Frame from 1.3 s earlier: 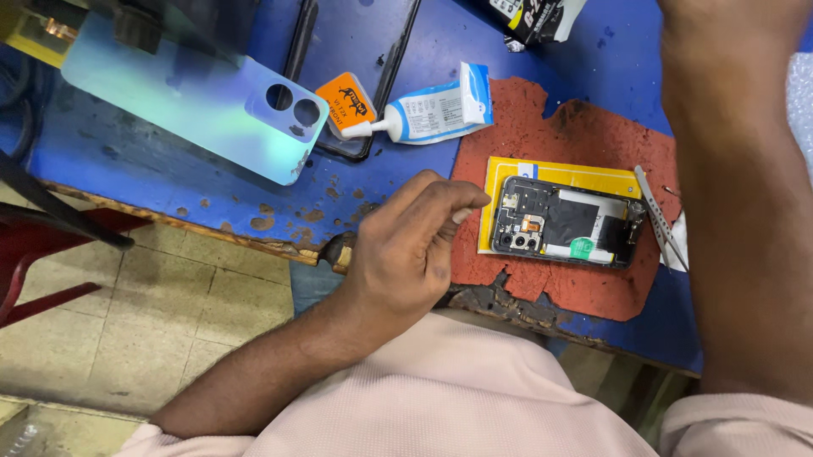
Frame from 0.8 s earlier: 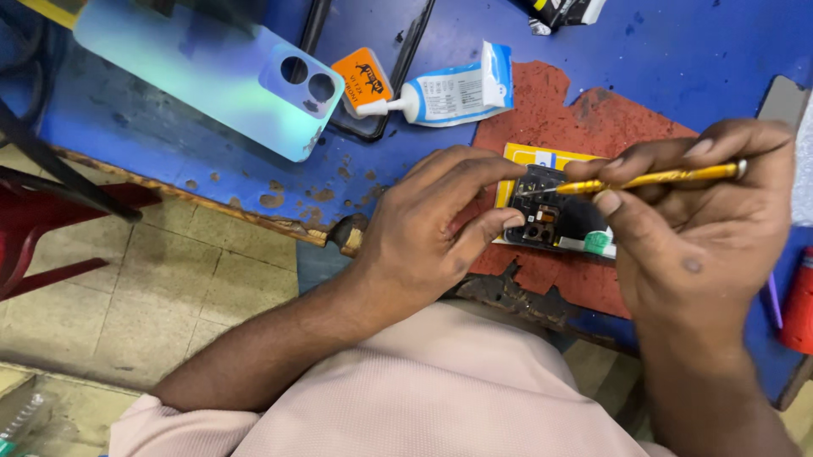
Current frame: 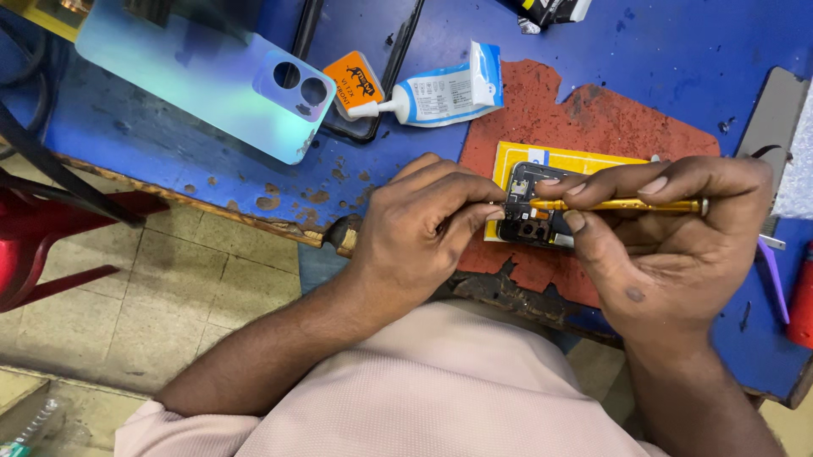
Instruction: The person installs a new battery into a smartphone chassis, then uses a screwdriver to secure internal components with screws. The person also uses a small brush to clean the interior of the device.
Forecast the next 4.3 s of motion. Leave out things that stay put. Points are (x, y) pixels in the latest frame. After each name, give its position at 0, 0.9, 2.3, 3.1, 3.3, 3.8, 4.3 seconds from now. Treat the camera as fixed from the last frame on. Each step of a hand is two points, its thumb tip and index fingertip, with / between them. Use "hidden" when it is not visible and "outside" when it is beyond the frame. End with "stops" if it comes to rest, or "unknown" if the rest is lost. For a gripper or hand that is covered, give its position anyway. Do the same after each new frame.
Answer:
gold precision screwdriver: (605, 204) (601, 226) (561, 220) (612, 233) (610, 238) (618, 241) (610, 245)
left hand: (497, 211)/(491, 197) (485, 199)/(466, 208) (489, 210)/(492, 199) (497, 223)/(493, 212) stops
right hand: (580, 202)/(661, 194) (567, 226)/(630, 207) (535, 226)/(558, 222) (578, 236)/(662, 216) (569, 236)/(658, 214) (581, 240)/(668, 221) (568, 235)/(649, 224)

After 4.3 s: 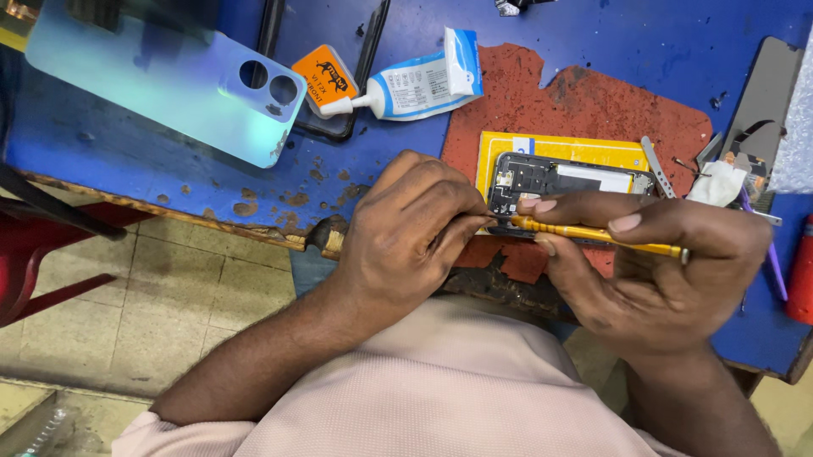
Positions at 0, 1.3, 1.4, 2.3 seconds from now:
gold precision screwdriver: (592, 236) (736, 197) (679, 191) (606, 155)
left hand: (479, 220)/(475, 210) (507, 266)/(516, 150) (500, 257)/(513, 147) (497, 253)/(510, 141)
right hand: (549, 227)/(629, 212) (687, 182)/(743, 159) (642, 181)/(717, 165) (567, 171)/(619, 145)

